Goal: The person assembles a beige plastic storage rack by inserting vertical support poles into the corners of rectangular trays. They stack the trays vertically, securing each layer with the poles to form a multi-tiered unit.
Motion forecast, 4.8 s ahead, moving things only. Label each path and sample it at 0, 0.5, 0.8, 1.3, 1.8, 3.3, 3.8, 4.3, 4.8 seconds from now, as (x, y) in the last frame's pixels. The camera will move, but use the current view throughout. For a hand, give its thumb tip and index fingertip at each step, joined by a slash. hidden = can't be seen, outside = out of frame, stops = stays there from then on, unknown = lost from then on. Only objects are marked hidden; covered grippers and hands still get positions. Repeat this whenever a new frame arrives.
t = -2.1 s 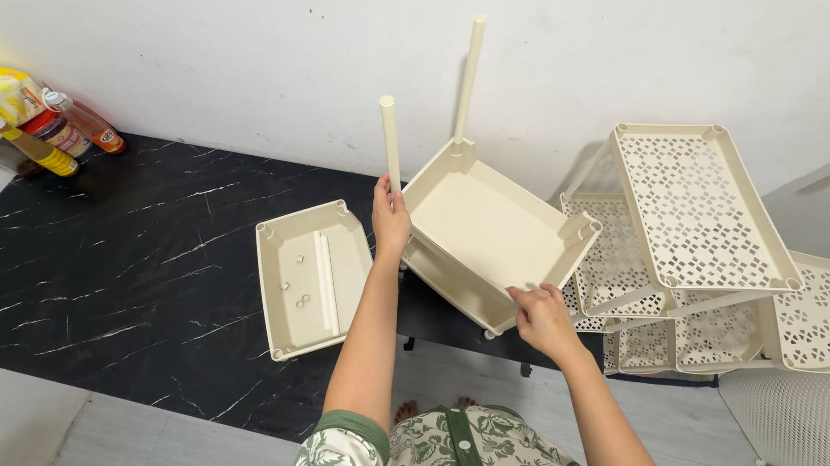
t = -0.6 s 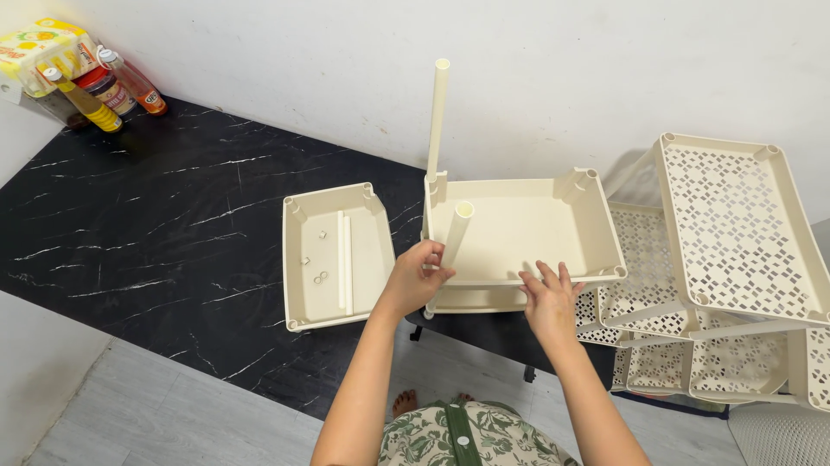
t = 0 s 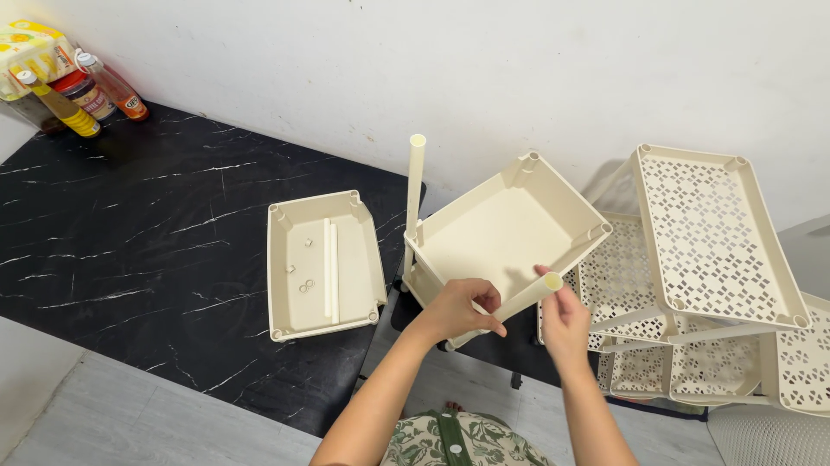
left hand: (501, 334)/(491, 311) (496, 352)/(494, 301) (493, 326)/(486, 323) (497, 333)/(490, 325) (494, 333)/(484, 326) (495, 323)/(491, 317) (496, 330)/(489, 319) (505, 327)/(484, 323) (500, 323)/(486, 319)
right hand: (544, 289)/(540, 271) (502, 308)/(498, 303) (505, 299)/(499, 309) (502, 295)/(504, 319) (516, 304)/(510, 300) (510, 306)/(504, 302) (546, 309)/(511, 321) (521, 316)/(523, 292) (541, 312)/(510, 304)

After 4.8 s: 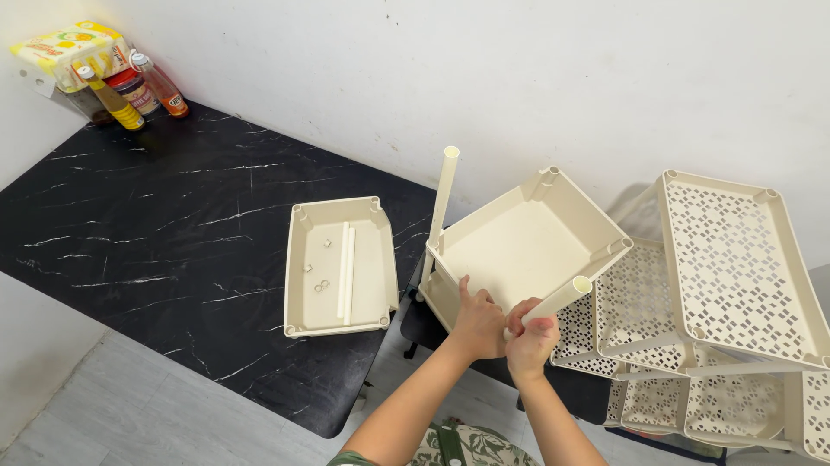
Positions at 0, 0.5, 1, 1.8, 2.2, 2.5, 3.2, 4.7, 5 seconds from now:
beige plastic support pole: (546, 308) (540, 307) (542, 307) (544, 310) (546, 302) (541, 296) (561, 239) (363, 260) (353, 269)
left hand: (508, 337)/(494, 333) (506, 337)/(500, 325) (500, 334)/(489, 335) (510, 346)/(491, 334) (498, 333)/(488, 333) (511, 340)/(495, 332) (452, 317)/(478, 275) (382, 322)/(360, 297) (362, 306)/(362, 282)
right hand: (550, 327)/(519, 318) (554, 320)/(516, 310) (532, 319)/(533, 298) (533, 324)/(544, 305) (528, 314)/(563, 293) (546, 311)/(526, 287) (528, 268)/(545, 232) (370, 295)/(373, 281) (374, 286)/(363, 276)

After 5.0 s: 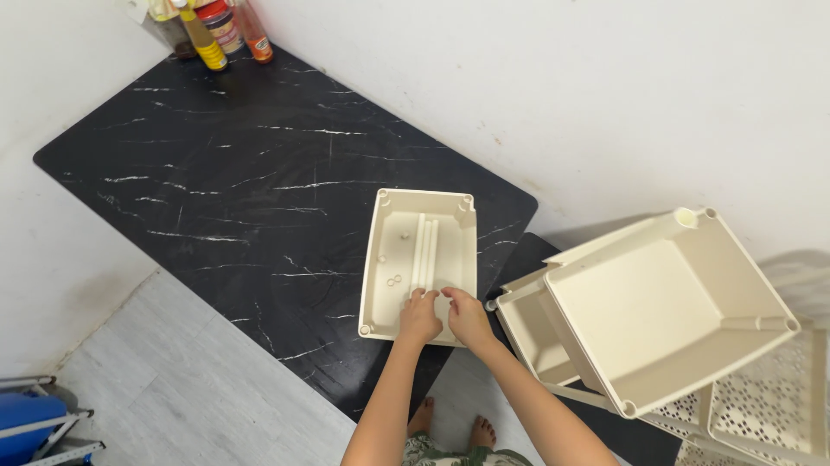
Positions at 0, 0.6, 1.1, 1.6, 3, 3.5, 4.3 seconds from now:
beige two-tier wheeled rack: (642, 317) (632, 319) (626, 319) (624, 301) (627, 305) (629, 302) (636, 306)
beige plastic support pole: (687, 219) (581, 240) (563, 262) (610, 326) (693, 414) (695, 408) (693, 401)
left hand: (434, 318)/(437, 290) (556, 293)/(549, 254) (551, 310)/(548, 296) (594, 369)/(591, 346) (618, 420)/(605, 391) (613, 410)/(604, 388) (617, 417)/(605, 390)
right hand: (455, 303)/(445, 288) (579, 387)/(588, 348) (611, 411)/(593, 364) (675, 413)/(650, 379) (739, 456)/(663, 420) (741, 452)/(676, 396) (752, 445)/(666, 416)

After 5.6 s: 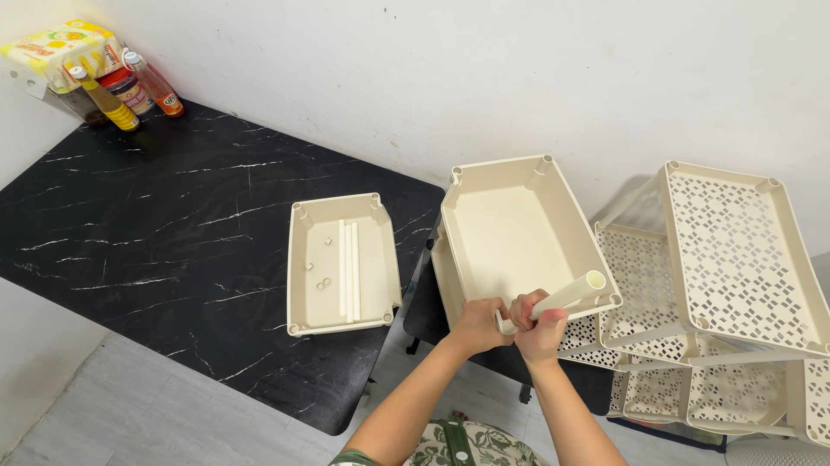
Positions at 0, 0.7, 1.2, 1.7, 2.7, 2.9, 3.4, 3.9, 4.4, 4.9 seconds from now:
beige plastic support pole: (554, 302) (566, 262) (491, 224) (355, 225) (357, 260) (346, 269) stops
left hand: (512, 340)/(502, 322) (491, 339)/(502, 285) (455, 294)/(457, 281) (376, 291)/(369, 275) (359, 312)/(347, 291) (355, 311)/(346, 290) (404, 293)/(404, 273) (510, 365)/(506, 314) (494, 335)/(502, 328) (482, 312)/(490, 307)
right hand: (562, 318)/(527, 316) (574, 269)/(553, 256) (484, 255)/(489, 227) (373, 277)/(374, 266) (372, 304)/(370, 288) (370, 303)/(359, 283) (425, 286)/(410, 265) (557, 305)/(548, 292) (586, 320)/(617, 291) (582, 307)/(587, 295)

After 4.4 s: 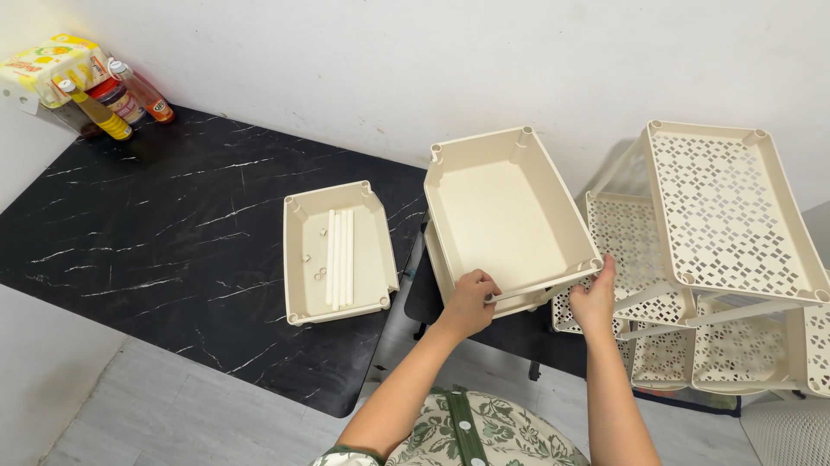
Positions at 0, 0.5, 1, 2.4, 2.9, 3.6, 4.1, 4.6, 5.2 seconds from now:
beige two-tier wheeled rack: (508, 227) (504, 228) (506, 236) (492, 241) (486, 241) stops
left hand: (490, 304)/(497, 297) (474, 282)/(481, 276) (467, 246)/(448, 209) (451, 243)/(414, 222) (443, 236)/(401, 218) (513, 256)/(540, 203) (504, 240)/(538, 202) (499, 239)/(533, 201) (511, 231)/(536, 196)
right hand: (581, 283)/(609, 253) (576, 272)/(580, 260) (577, 259)/(584, 251) (544, 261)/(551, 248) (531, 267)/(527, 270) (518, 273)/(527, 276) (521, 257)/(522, 276) (514, 270)/(533, 281) (519, 257)/(528, 264)

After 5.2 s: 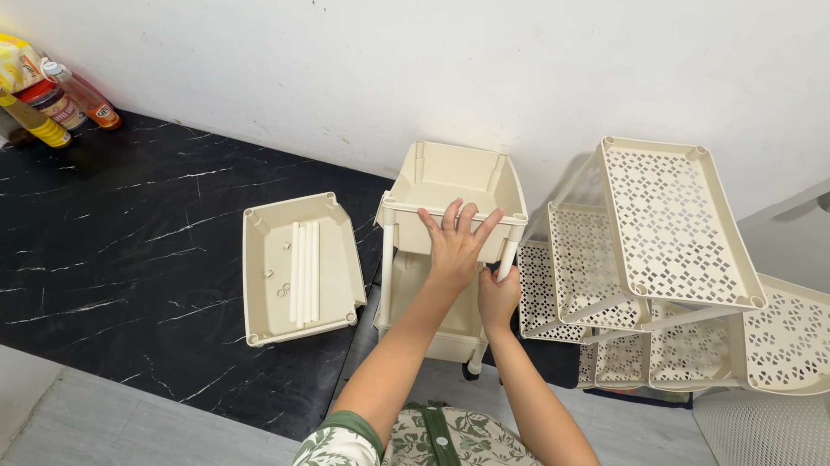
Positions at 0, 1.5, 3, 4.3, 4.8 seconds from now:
left hand: (476, 244)/(500, 209) (471, 244)/(497, 208) (437, 235)/(416, 233) (451, 219)/(426, 229) (451, 219)/(425, 228)
right hand: (485, 268)/(494, 274) (509, 261)/(491, 282) (531, 248)/(545, 243) (447, 266)/(448, 290) (458, 264)/(456, 299)

